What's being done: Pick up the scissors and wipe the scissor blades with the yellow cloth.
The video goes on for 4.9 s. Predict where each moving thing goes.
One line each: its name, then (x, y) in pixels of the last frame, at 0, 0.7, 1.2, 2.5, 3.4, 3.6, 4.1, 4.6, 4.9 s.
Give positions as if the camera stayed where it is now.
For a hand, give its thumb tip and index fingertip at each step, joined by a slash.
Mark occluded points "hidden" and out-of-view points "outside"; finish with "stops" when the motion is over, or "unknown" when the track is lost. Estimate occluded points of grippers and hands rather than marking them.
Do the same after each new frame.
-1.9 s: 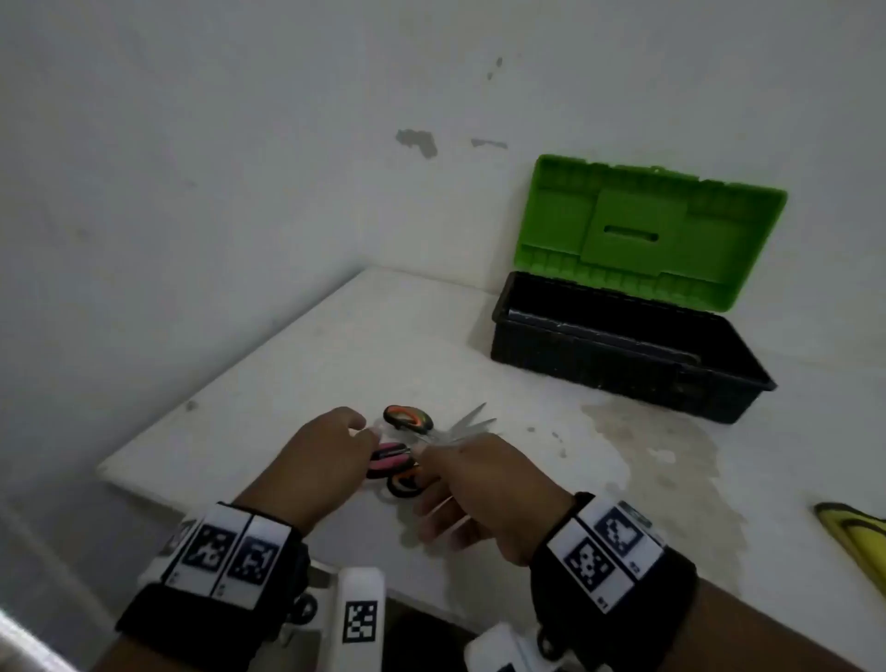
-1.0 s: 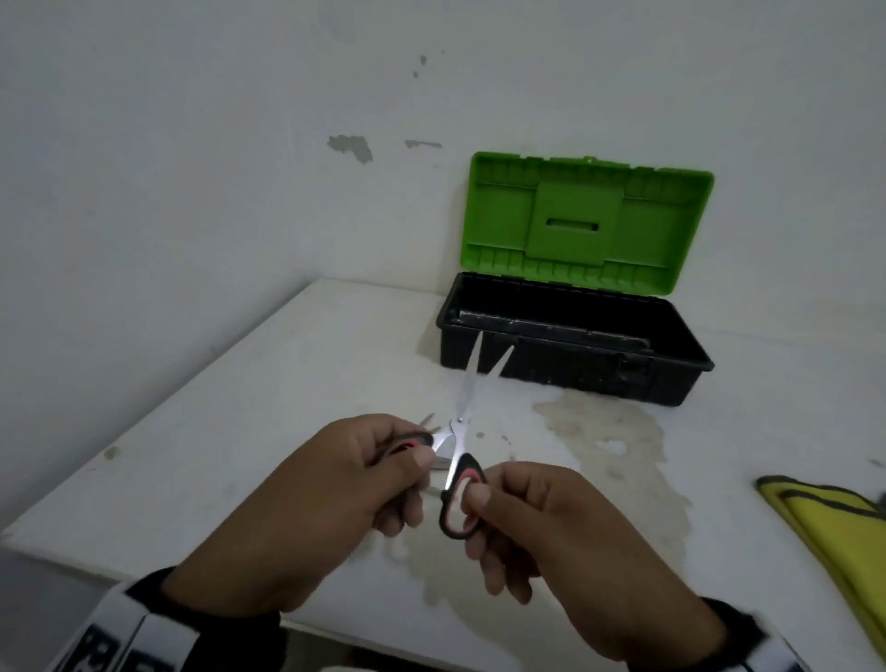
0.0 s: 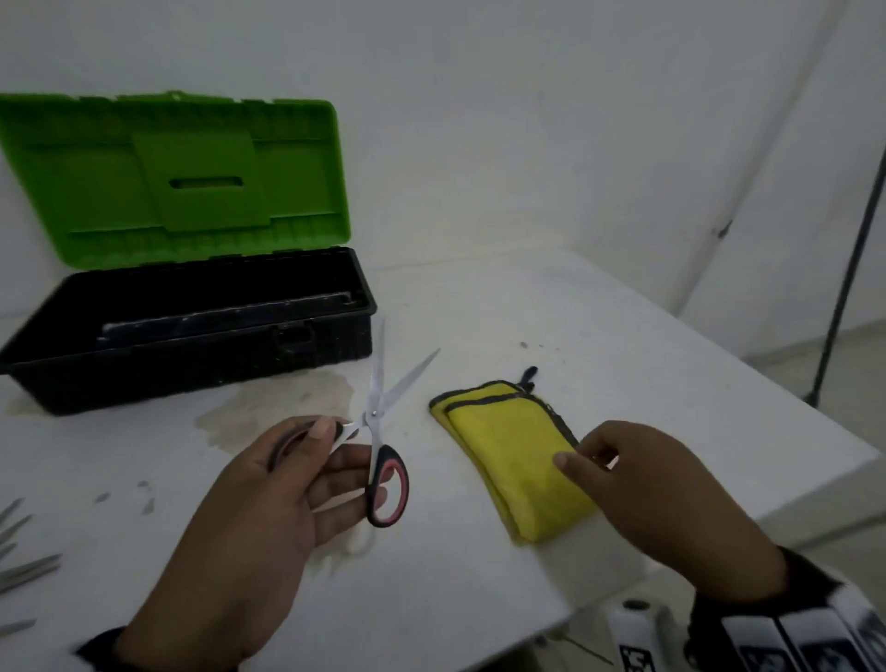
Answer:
black and pink handled scissors: (372, 418) (324, 396) (147, 409) (131, 431) (147, 426) (143, 424) (135, 425) (138, 409) (127, 415)
yellow cloth: (515, 457) (473, 431) (286, 455) (251, 476) (276, 468) (278, 462) (268, 465) (260, 474) (251, 480)
left hand: (331, 424)/(355, 425) (276, 404)/(309, 406) (87, 438)/(148, 426) (66, 455)/(138, 458) (81, 438)/(146, 448) (81, 435)/(143, 447) (69, 441)/(131, 450) (78, 432)/(139, 428) (82, 445)/(136, 435)
right hand: (554, 451)/(573, 458) (508, 396)/(522, 397) (279, 386)/(269, 377) (217, 382)/(252, 392) (259, 347)/(287, 372) (266, 343)/(293, 368) (255, 346)/(284, 373) (223, 368)/(257, 383) (222, 365)/(254, 385)

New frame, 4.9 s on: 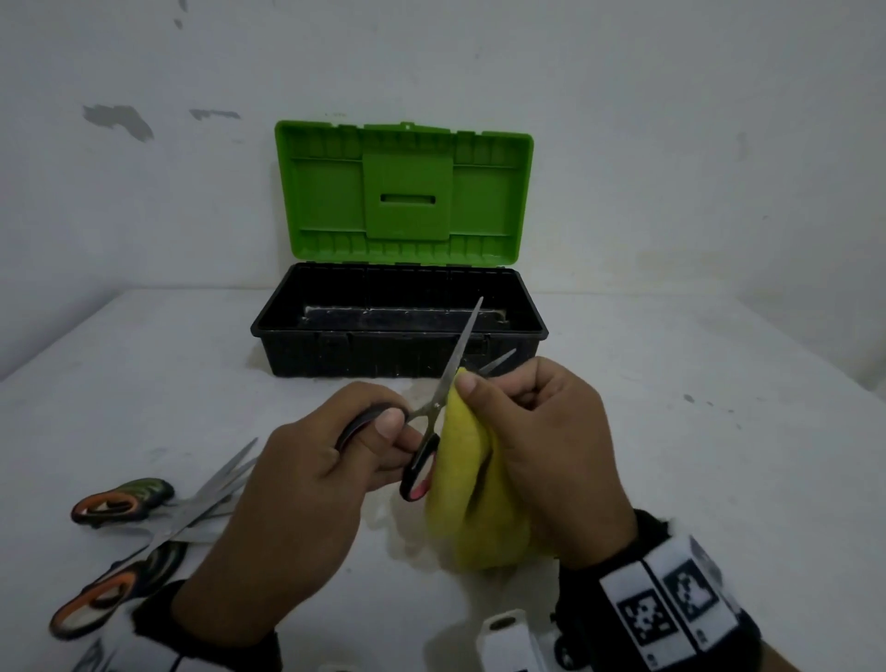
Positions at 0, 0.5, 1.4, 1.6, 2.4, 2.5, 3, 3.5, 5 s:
black and pink handled scissors: (435, 407) (433, 412) (422, 420) (415, 407) (436, 410) (432, 414) (432, 416) (428, 419) (404, 403)
yellow cloth: (476, 481) (504, 469) (516, 465) (513, 476) (501, 483) (495, 495) (507, 477) (513, 477) (563, 461)
left hand: (388, 422)/(417, 422) (385, 426)/(411, 428) (368, 425)/(397, 431) (362, 409)/(396, 421) (382, 406)/(416, 427) (380, 409)/(412, 431) (378, 413)/(412, 435) (374, 418)/(406, 441) (357, 361)/(386, 379)
right hand: (467, 373)/(489, 396) (504, 352)/(521, 385) (524, 343)/(540, 377) (502, 375)/(525, 396) (484, 376)/(504, 392) (464, 394)/(487, 409) (499, 372)/(515, 394) (504, 370)/(519, 392) (557, 360)/(576, 374)

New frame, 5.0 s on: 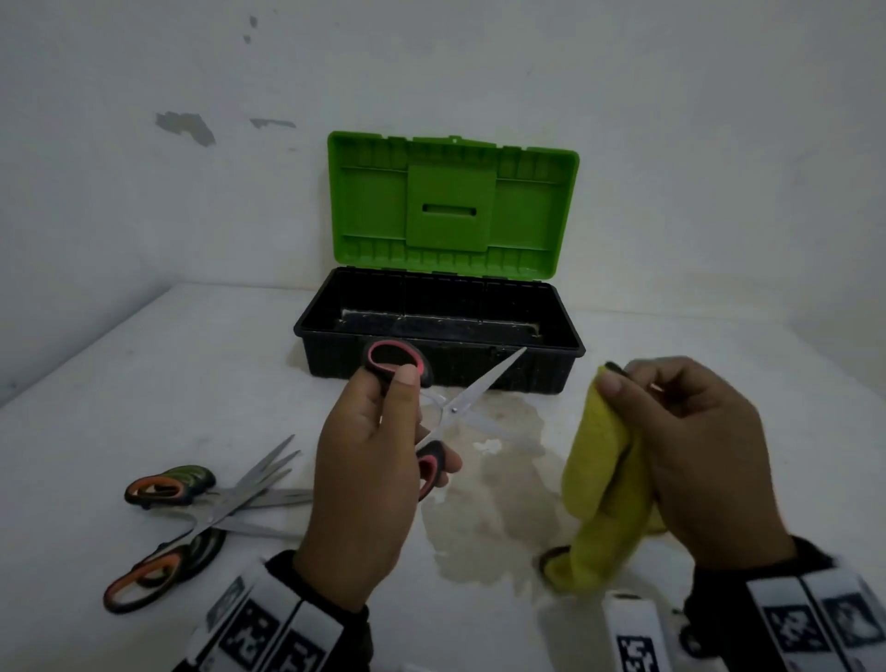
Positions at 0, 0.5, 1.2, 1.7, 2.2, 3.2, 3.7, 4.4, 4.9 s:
black and pink handled scissors: (450, 412) (459, 414) (472, 420) (465, 422) (460, 420) (483, 411) (473, 417) (460, 399) (467, 390)
yellow cloth: (606, 482) (509, 471) (537, 487) (551, 489) (559, 488) (531, 502) (541, 464) (554, 458) (501, 504)
left hand: (406, 367)/(434, 387) (429, 375)/(453, 385) (429, 373)/(452, 400) (421, 374)/(447, 398) (413, 374)/(436, 411) (472, 393)/(475, 403) (459, 402)/(461, 402) (444, 376)/(449, 379) (447, 388)/(456, 386)
right hand: (604, 380)/(624, 394) (469, 420)/(484, 417) (501, 392)/(516, 418) (513, 380)/(534, 417) (519, 377)/(542, 419) (503, 377)/(522, 427) (528, 356)/(546, 410) (533, 355)/(551, 401) (465, 397)/(478, 438)

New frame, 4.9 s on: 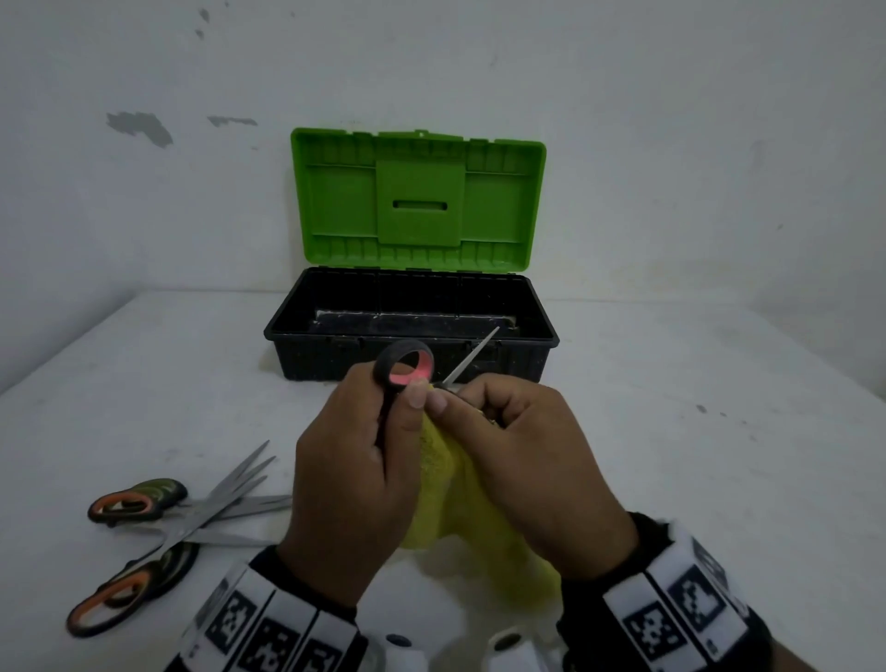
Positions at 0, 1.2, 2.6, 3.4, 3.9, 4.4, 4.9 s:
black and pink handled scissors: (432, 389) (422, 412) (423, 417) (415, 416) (412, 414) (458, 390) (440, 393)
yellow cloth: (471, 502) (507, 464) (542, 482) (536, 479) (595, 440) (518, 496) (529, 517)
left hand: (410, 388)/(420, 386) (399, 397)/(417, 372) (384, 375)/(397, 419) (380, 374)/(402, 395) (371, 366)/(398, 382) (463, 404)/(452, 404) (457, 422)/(409, 368)
right hand: (432, 396)/(446, 437) (484, 352)/(498, 400) (487, 374)/(514, 415) (497, 362)/(512, 408) (585, 327)/(589, 383) (502, 368)/(519, 445) (487, 398)/(522, 460)

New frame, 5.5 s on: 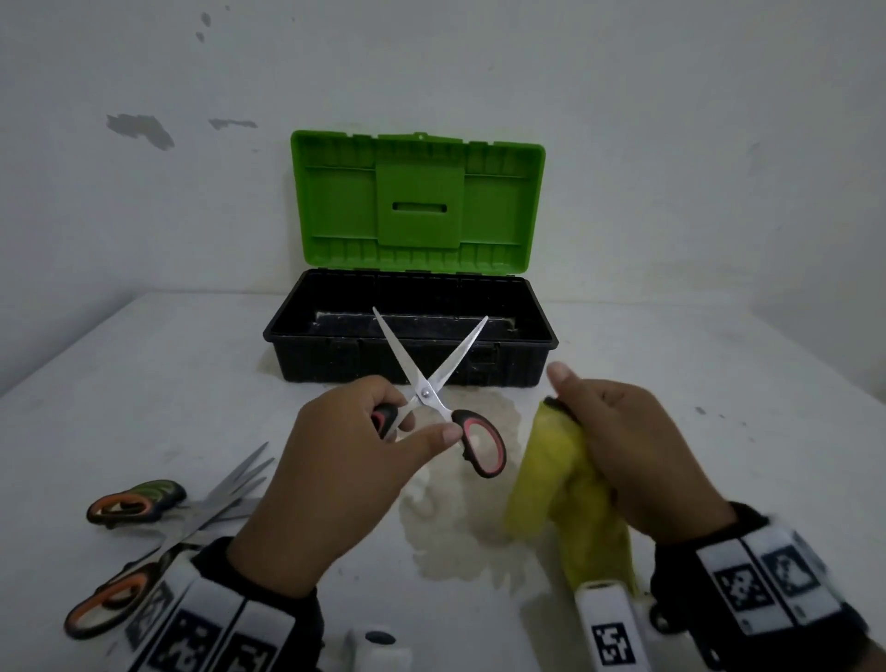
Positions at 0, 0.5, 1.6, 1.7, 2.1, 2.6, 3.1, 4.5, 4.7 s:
black and pink handled scissors: (425, 395) (454, 406) (451, 403) (452, 404) (446, 415) stops
yellow cloth: (570, 488) (538, 483) (527, 497) (528, 490) (526, 481) (525, 467) (522, 460) (525, 472) (528, 456)
left hand: (463, 423)/(415, 429) (492, 434)/(442, 428) (491, 433)/(439, 436) (488, 439)/(435, 443) (482, 450)/(428, 454) (479, 460)/(420, 464) (480, 468)/(414, 465) (465, 463)/(422, 459) (466, 470)/(424, 459)
right hand: (550, 363)/(593, 436) (478, 355)/(513, 399) (468, 386)/(497, 395) (483, 370)/(511, 384) (479, 375)/(509, 395) (497, 360)/(524, 387) (505, 352)/(534, 379) (489, 363)/(512, 390) (505, 354)/(530, 385)

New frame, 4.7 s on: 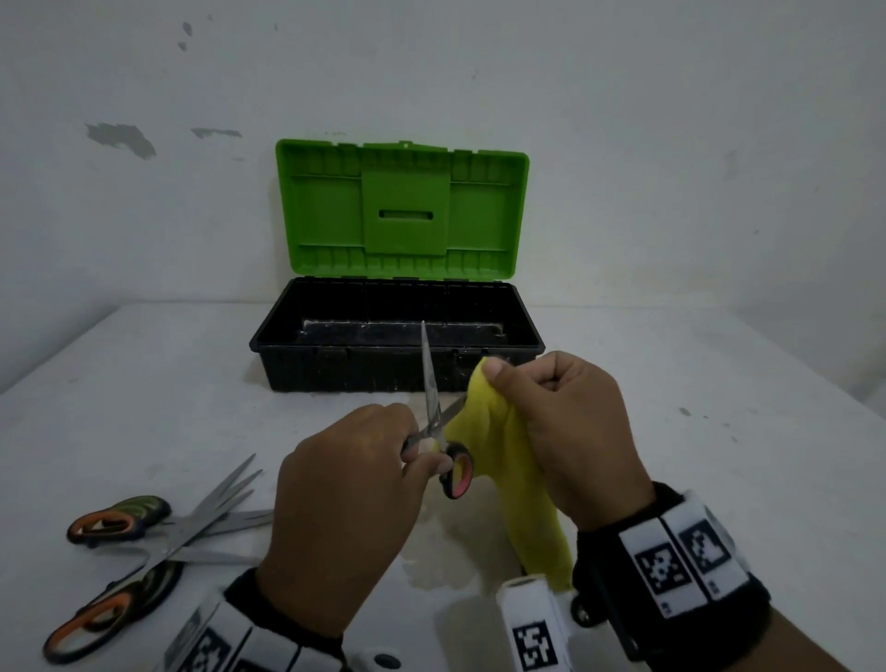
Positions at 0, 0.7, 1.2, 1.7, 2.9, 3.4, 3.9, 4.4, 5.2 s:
black and pink handled scissors: (433, 430) (432, 431) (415, 423) (431, 429) (437, 427) (438, 431) (429, 435) (431, 405) (410, 398)
yellow cloth: (512, 464) (509, 465) (525, 428) (485, 506) (488, 511) (522, 468) (547, 448) (514, 543) (464, 563)
left hand: (452, 479)/(409, 470) (459, 480)/(405, 478) (449, 465)/(392, 472) (467, 473)/(429, 480) (469, 478)/(417, 466) (477, 481)/(417, 475) (465, 476)/(401, 472) (446, 437)/(410, 398) (345, 365)/(394, 380)
right hand: (489, 363)/(513, 393) (487, 362)/(512, 392) (524, 330)/(546, 364) (459, 403)/(491, 412) (469, 401)/(497, 415) (501, 373)/(529, 400) (543, 350)/(562, 379) (460, 459)/(456, 466) (419, 467)/(413, 475)

